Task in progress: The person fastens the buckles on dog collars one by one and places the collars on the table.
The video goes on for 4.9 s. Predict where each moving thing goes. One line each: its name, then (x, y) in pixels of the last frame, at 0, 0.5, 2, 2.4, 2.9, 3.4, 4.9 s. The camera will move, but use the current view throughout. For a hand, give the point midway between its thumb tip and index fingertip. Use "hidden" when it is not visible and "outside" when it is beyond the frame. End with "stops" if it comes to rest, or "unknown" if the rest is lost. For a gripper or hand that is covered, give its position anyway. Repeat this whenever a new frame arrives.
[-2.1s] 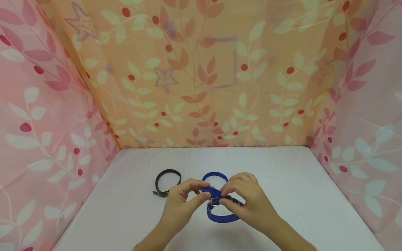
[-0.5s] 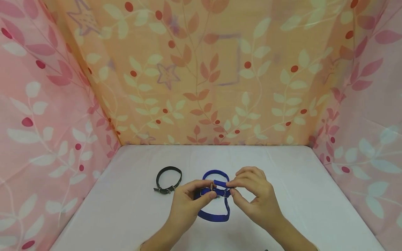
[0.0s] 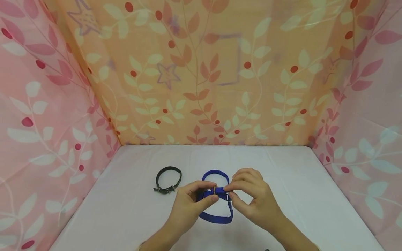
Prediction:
blue dog collar with metal buckle: (215, 204) (217, 199) (222, 197) (222, 198) (220, 198) (219, 200) (213, 203)
left hand: (216, 192) (215, 192) (205, 181) (217, 195) (216, 192) (218, 192) (215, 192)

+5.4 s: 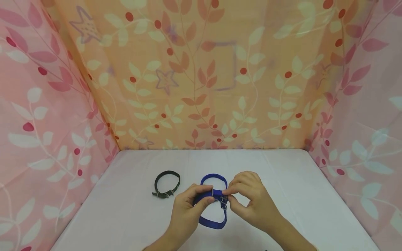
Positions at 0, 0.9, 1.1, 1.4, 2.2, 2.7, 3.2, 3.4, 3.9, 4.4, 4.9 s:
blue dog collar with metal buckle: (211, 206) (211, 202) (209, 198) (208, 194) (214, 191) (215, 190) (214, 189) (214, 188) (214, 187) (218, 185) (218, 186)
left hand: (213, 195) (214, 197) (210, 193) (202, 188) (200, 188) (197, 187) (195, 186) (195, 186) (195, 186) (198, 185) (203, 186)
right hand: (226, 197) (221, 195) (222, 193) (223, 194) (227, 194) (229, 192) (229, 191) (229, 190) (230, 190) (233, 187) (233, 188)

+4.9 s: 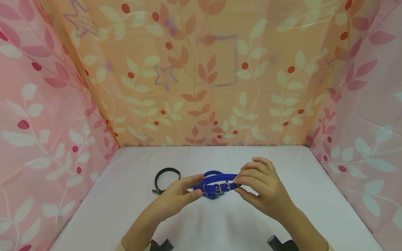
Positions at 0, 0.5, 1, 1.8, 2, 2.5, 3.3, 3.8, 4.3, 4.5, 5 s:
blue dog collar with metal buckle: (219, 185) (218, 184) (218, 182) (217, 177) (220, 177) (237, 173) (251, 173) (253, 175) (255, 178) (257, 179) (258, 180)
left hand: (203, 184) (203, 184) (203, 184) (201, 180) (205, 180) (224, 176) (240, 175) (242, 177) (245, 180) stops
right hand: (234, 187) (233, 192) (234, 180) (236, 176) (239, 177) (254, 172) (265, 173) (267, 176) (268, 178) stops

